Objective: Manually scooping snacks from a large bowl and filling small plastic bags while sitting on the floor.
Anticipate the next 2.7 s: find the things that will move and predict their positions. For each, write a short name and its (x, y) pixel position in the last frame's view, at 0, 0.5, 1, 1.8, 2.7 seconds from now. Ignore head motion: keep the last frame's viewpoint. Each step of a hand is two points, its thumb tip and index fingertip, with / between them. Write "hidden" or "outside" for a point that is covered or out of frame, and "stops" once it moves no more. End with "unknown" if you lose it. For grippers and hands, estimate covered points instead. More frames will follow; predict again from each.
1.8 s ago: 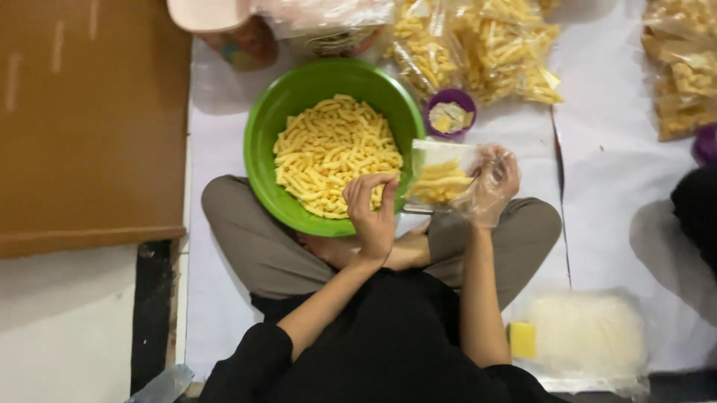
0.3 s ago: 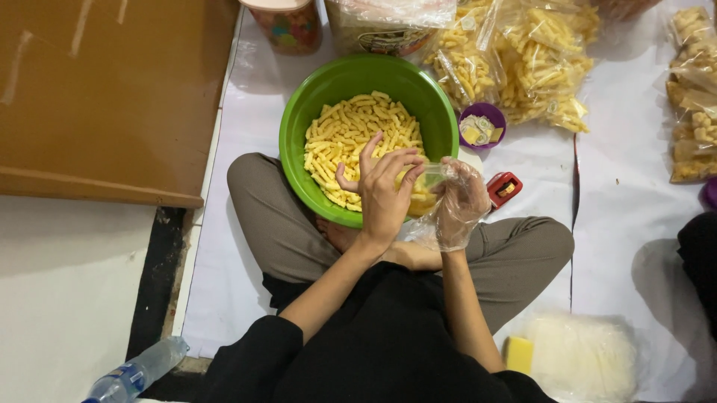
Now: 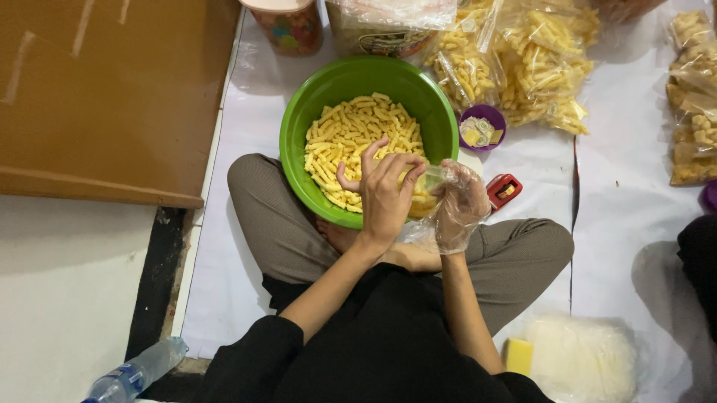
left hand: (431, 168)/(426, 164) (431, 162)/(419, 161) (434, 166)/(436, 159) (424, 178)/(432, 173) (418, 187)/(425, 183)
right hand: (449, 168)/(446, 165) (453, 169)/(449, 163) (454, 174)/(455, 169) (430, 190)/(435, 166) (452, 206)/(448, 187)

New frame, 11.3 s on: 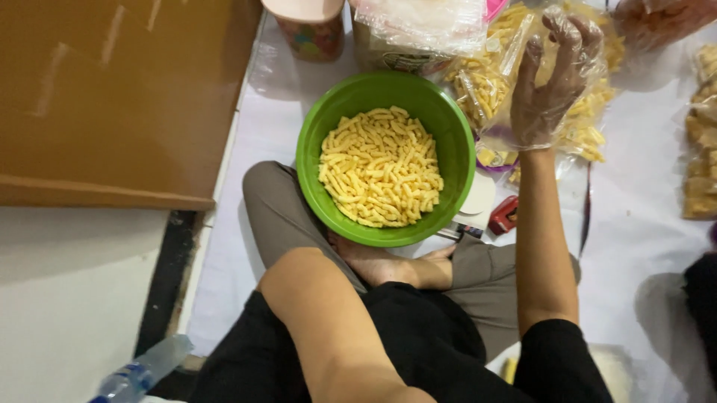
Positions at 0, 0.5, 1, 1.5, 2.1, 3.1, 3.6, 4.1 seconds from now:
small clear plastic bag: hidden hidden hidden outside outside (428, 156) (439, 166) (433, 182)
right hand: (535, 33)/(545, 15) (543, 20)/(552, 5) outside outside outside (513, 155)/(522, 163) (448, 182)/(467, 200) (460, 180)/(489, 167)

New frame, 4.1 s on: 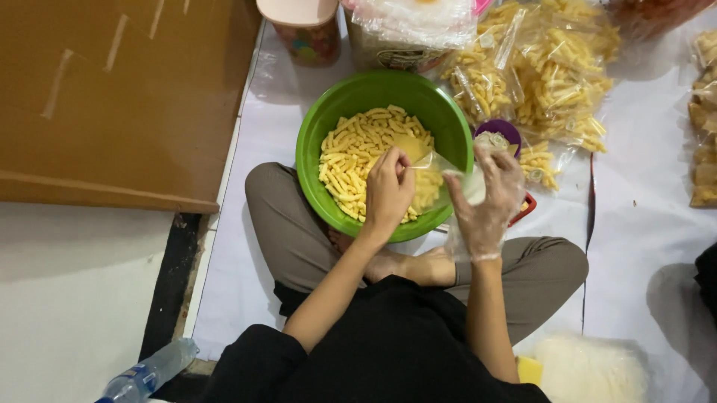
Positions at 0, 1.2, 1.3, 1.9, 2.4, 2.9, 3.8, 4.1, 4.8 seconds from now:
small clear plastic bag: (423, 174) (435, 139) (403, 151) (343, 159) (351, 153) (352, 152) (395, 152) (397, 153) (337, 123)
left hand: (409, 172)/(409, 169) (429, 203)/(417, 154) (406, 166)/(379, 124) (305, 138)/(317, 149) (308, 144)/(332, 151) (308, 140)/(334, 147) (356, 134)/(386, 142) (357, 136)/(382, 142) (299, 122)/(333, 125)
right hand: (449, 169)/(476, 155) (458, 141)/(449, 109) (404, 138)/(391, 118) (432, 157)/(430, 152) (437, 155)/(436, 155) (385, 155)/(383, 149) (378, 165)/(384, 163) (377, 168)/(372, 158) (363, 145)/(358, 124)

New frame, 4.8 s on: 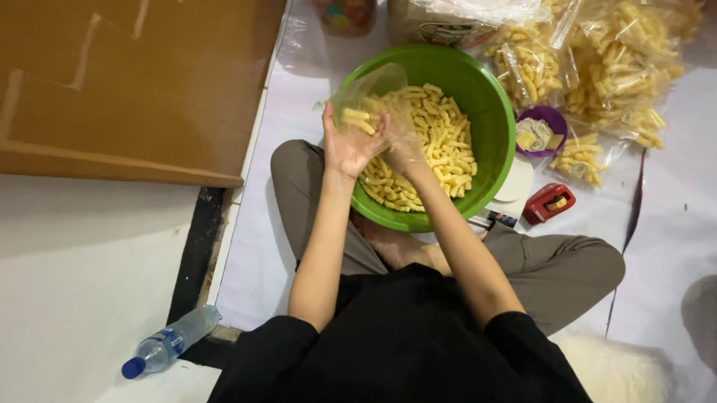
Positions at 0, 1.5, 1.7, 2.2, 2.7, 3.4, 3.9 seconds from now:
small clear plastic bag: (370, 104) (379, 109) (397, 114) (416, 137) (418, 137) (394, 134) (392, 140)
handful of yellow snack sticks: (358, 120) (368, 124) (383, 127) hidden hidden hidden hidden
handful of yellow snack sticks: hidden (478, 98) (444, 131) (421, 131) hidden hidden hidden
left hand: (329, 100)/(365, 106) (339, 107)/(374, 114) (354, 107)/(389, 115) (385, 117)/(414, 131) (388, 124)/(417, 132) (359, 130)/(394, 143) (358, 135)/(391, 142)
right hand: (395, 129)/(392, 106) (461, 101)/(457, 101) (436, 144)/(449, 139) (420, 149)/(435, 148) (454, 133)/(442, 127) (467, 124)/(466, 125) (504, 126)/(515, 109)

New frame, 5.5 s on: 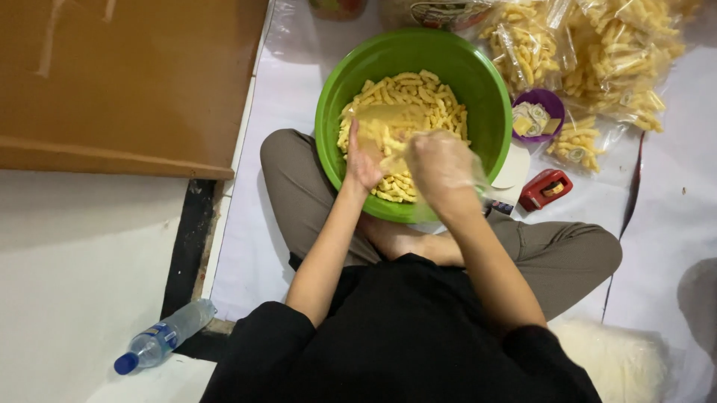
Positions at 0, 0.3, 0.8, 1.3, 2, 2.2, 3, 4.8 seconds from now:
handful of yellow snack sticks: hidden hidden hidden hidden (430, 110) (411, 128) hidden hidden
left hand: (354, 115)/(387, 118) (359, 118)/(390, 119) (348, 114)/(385, 121) (349, 115)/(376, 122) (347, 115)/(378, 121) (347, 116)/(380, 121) (347, 119)/(379, 123) (365, 134)/(377, 119)
right hand: (438, 141)/(443, 149) (386, 138)/(386, 148) (454, 122)/(446, 110) (430, 131)/(431, 130) (420, 124)/(429, 125) (417, 145)/(421, 146) (430, 109)/(421, 111) (398, 146)/(392, 147)

